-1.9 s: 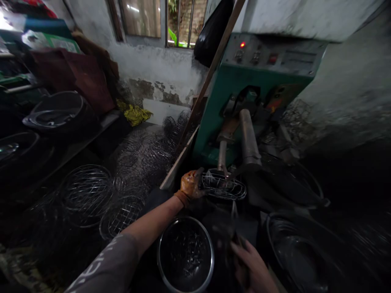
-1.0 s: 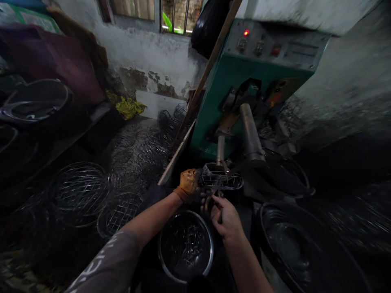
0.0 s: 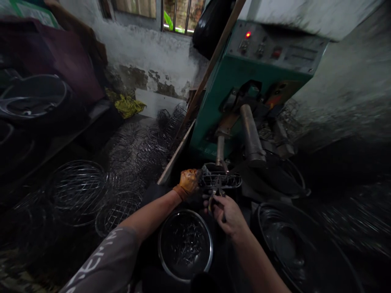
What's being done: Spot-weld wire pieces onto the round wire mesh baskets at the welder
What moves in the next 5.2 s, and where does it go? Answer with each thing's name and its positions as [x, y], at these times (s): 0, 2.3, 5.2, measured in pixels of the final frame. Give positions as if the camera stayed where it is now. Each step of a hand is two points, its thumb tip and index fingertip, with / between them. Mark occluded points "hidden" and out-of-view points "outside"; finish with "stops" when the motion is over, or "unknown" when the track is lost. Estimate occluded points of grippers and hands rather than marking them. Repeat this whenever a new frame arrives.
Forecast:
left hand: [200, 183]/[199, 175] [208, 190]/[201, 177] [197, 187]/[190, 167]
right hand: [210, 196]/[213, 194] [209, 205]/[212, 201] [262, 237]/[262, 236]

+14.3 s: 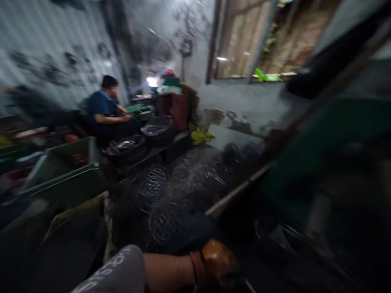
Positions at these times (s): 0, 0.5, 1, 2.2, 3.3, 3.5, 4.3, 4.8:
round wire mesh basket: [293, 248] [311, 264] [308, 263] [312, 263] [321, 271] [323, 271] [320, 271] [312, 264]

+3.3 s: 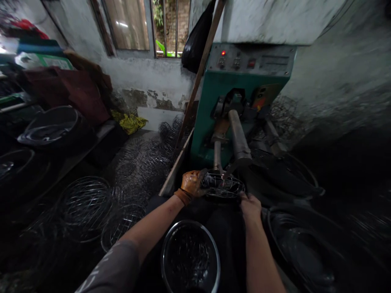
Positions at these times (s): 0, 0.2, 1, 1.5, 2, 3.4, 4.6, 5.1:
left hand: [209, 190]/[206, 171] [210, 189]/[206, 170] [210, 190]/[203, 168] [202, 190]/[197, 173] [207, 189]/[203, 170] [203, 192]/[193, 171] [214, 187]/[208, 173] [216, 189]/[210, 173]

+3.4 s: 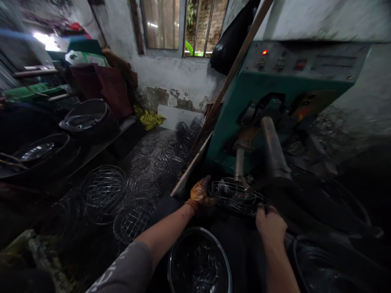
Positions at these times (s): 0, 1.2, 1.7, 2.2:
left hand: [218, 201]/[209, 177] [232, 199]/[227, 182] [235, 202]/[229, 182] [203, 197]/[194, 181]
right hand: [260, 205]/[257, 208] [263, 210]/[262, 216] [261, 213]/[260, 218] [262, 223]/[262, 228]

